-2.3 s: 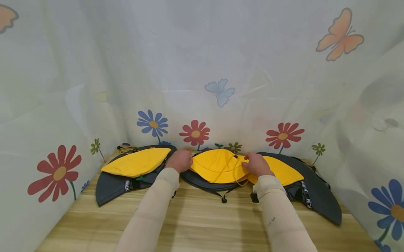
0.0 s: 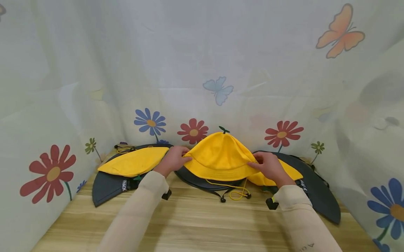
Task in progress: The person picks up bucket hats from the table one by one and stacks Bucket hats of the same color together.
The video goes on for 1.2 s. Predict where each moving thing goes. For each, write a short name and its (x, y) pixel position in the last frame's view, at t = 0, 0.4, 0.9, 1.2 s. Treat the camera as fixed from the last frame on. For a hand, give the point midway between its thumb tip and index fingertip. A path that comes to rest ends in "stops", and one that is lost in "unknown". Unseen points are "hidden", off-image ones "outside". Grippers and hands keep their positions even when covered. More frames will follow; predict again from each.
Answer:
yellow bucket hat: (220, 157) (220, 149) (220, 136) (222, 128)
left hand: (196, 156) (194, 150) (192, 139) (191, 132)
right hand: (249, 160) (251, 155) (254, 141) (257, 134)

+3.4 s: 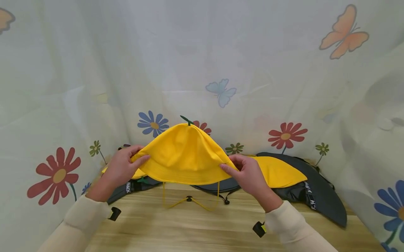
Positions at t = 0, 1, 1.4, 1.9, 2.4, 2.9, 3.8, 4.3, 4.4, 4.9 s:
yellow bucket hat: (184, 156) (185, 193) (182, 209) stops
yellow bucket hat: (275, 172) (275, 172) (275, 172) (275, 172) (275, 172) (275, 172) (275, 172) (264, 170) stops
left hand: (154, 154) (158, 181) (158, 193) (159, 202) (185, 222) (185, 231) (194, 220) (199, 225) stops
right hand: (223, 164) (220, 189) (216, 202) (217, 209) (207, 221) (205, 228) (227, 198) (275, 175) (280, 176) (288, 179)

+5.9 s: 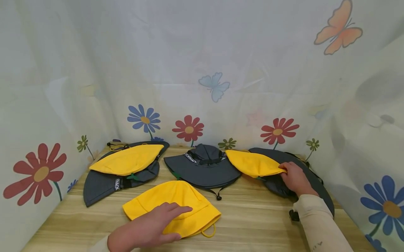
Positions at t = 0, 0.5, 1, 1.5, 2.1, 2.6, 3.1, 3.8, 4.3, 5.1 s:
yellow bucket hat: (256, 164) (259, 157) (258, 158) (252, 157) (238, 164) (235, 171) (231, 168) (226, 160) (221, 143) (190, 134)
left hand: (192, 222) (192, 219) (192, 203) (198, 189) (206, 170) (209, 174) (203, 169) (196, 161) (186, 146) (157, 132)
right hand: (280, 169) (282, 162) (283, 156) (279, 153) (268, 154) (262, 159) (255, 161) (259, 166) (260, 151) (230, 145)

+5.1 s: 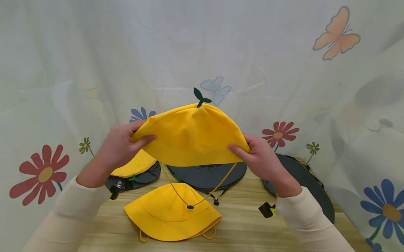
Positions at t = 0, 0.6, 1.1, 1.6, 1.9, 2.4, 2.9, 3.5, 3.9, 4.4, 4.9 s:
yellow bucket hat: (193, 136) (177, 144) (177, 172) (174, 193) (174, 202) (174, 208) stops
left hand: (160, 134) (147, 139) (149, 170) (151, 181) (151, 186) (154, 194) (183, 203) (181, 208) (180, 208) (154, 171) (127, 169)
right hand: (232, 147) (214, 155) (212, 178) (210, 190) (208, 194) (208, 200) (188, 208) unknown

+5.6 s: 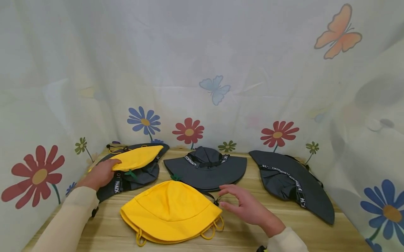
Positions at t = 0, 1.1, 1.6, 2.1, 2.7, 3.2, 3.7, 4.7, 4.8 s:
yellow bucket hat: (131, 158) (157, 135) (172, 126) (188, 126) (211, 149) (216, 160) (210, 156) (175, 175) (174, 181)
left hand: (123, 166) (142, 133) (155, 120) (170, 116) (192, 137) (198, 150) (183, 151) (155, 168) (156, 171)
right hand: (221, 197) (220, 183) (228, 176) (238, 173) (241, 160) (243, 168) (241, 163) (206, 180) (204, 183)

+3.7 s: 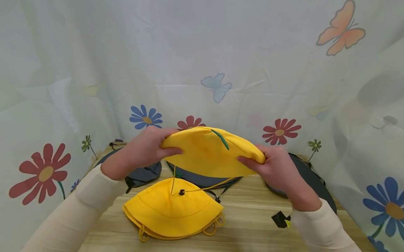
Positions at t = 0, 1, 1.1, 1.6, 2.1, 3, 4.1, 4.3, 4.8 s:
yellow bucket hat: (213, 153) (177, 172) (176, 179) (175, 199) (174, 203) (173, 204) (172, 199) stops
dark gray bucket hat: (206, 181) (206, 181) (206, 181) (206, 181) (206, 181) (206, 181) (206, 181) (206, 181) (206, 163)
left hand: (186, 148) (158, 165) (158, 169) (160, 183) (161, 191) unknown
right hand: (244, 160) (208, 177) (206, 180) (202, 186) (201, 192) (182, 212) (218, 165) (226, 160) (229, 158)

